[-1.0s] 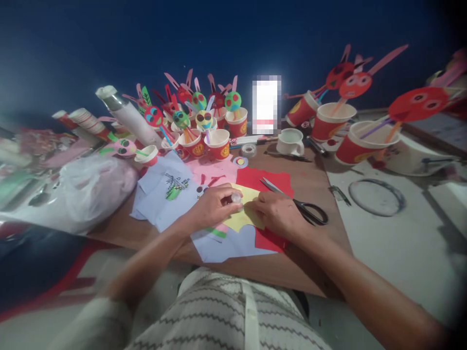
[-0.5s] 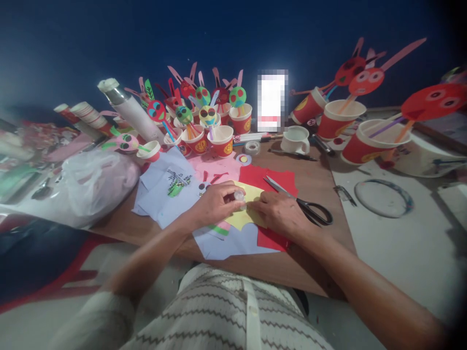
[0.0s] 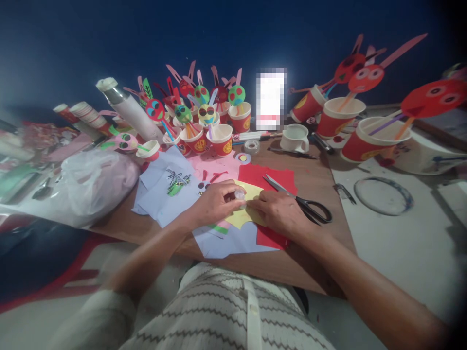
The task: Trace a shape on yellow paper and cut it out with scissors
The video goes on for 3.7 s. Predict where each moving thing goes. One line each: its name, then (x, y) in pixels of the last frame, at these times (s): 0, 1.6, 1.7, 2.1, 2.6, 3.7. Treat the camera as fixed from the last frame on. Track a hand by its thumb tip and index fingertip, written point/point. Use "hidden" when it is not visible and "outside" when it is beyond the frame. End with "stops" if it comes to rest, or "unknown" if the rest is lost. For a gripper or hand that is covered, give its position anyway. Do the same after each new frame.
black and clear pen: hidden (306, 207) (303, 205) (299, 205) (297, 200) (339, 186)
right hand: (259, 206)/(250, 206) (295, 213)/(284, 199) (293, 209)/(281, 198) (288, 207)/(275, 198) (283, 197)/(275, 191) (321, 181)/(313, 185)

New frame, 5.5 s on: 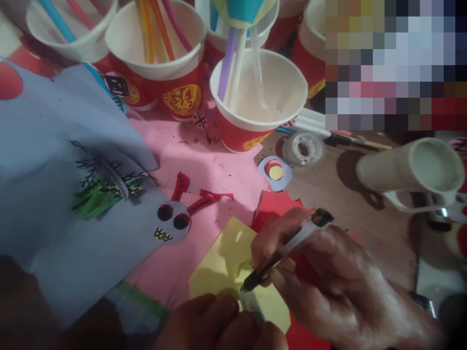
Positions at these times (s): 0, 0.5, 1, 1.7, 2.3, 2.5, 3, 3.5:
clear glue tube: hidden hidden (271, 327) outside outside outside outside outside
black and clear pen: (287, 250) (257, 250) (310, 271) outside outside outside outside outside
right hand: (280, 272)/(264, 263) (267, 277)/(258, 273) (304, 297)/(301, 291) outside outside outside outside outside

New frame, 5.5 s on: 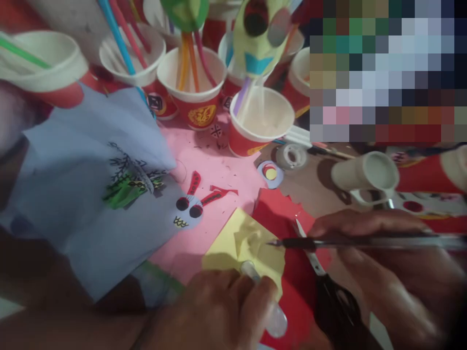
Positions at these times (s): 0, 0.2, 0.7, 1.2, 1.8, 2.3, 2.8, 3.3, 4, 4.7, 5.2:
clear glue tube: (264, 299) (246, 269) (152, 195) (186, 156) (167, 174) stops
black and clear pen: (369, 242) (445, 287) (340, 243) (376, 241) stops
black-handled scissors: (321, 277) (321, 277) (321, 277) (316, 271) (328, 286) outside hidden hidden hidden hidden hidden
yellow paper sheet: (244, 254) (244, 254) (244, 254) (244, 254) (244, 254) (247, 268) outside outside (257, 342) (228, 312) (228, 312)
left hand: (254, 300)/(268, 294) (250, 286)/(264, 277) (154, 171)/(165, 155) (192, 171)/(201, 146) (194, 260)/(196, 252) (242, 270)/(234, 279) unknown
right hand: (340, 247)/(344, 236) (412, 279)/(400, 269) (338, 244)/(333, 239) (322, 287)/(314, 269) (346, 314)/(332, 285) outside unknown

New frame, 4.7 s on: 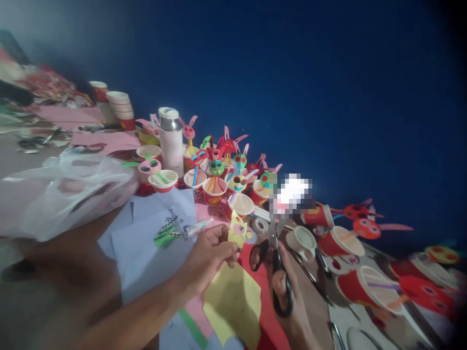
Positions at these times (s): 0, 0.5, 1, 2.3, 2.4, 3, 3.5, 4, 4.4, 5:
black-handled scissors: (276, 255) (241, 263) (239, 267) (243, 269) (243, 270) (242, 272) (242, 273) (242, 274) (246, 270) (240, 273)
small yellow paper cutout: (238, 231) (220, 222) (227, 227) (230, 234) (230, 234) (229, 235) (230, 236) (228, 238) (224, 237) (223, 233)
left hand: (239, 247)/(234, 247) (221, 230)/(223, 228) (228, 242)/(230, 239) (230, 252)/(232, 247) (229, 251)/(233, 247) (228, 253)/(234, 251) (228, 253)/(234, 250) (229, 248)/(231, 245) (227, 244)/(226, 242) (223, 240)/(219, 237)
right hand: (270, 265)/(261, 246) (250, 300)/(237, 265) (245, 307)/(236, 268) (247, 301)/(236, 275) (248, 299)/(236, 277) (248, 303)/(238, 279) (246, 304)/(239, 279) (244, 305)/(239, 283) (249, 302)/(241, 277) (245, 299)/(235, 275)

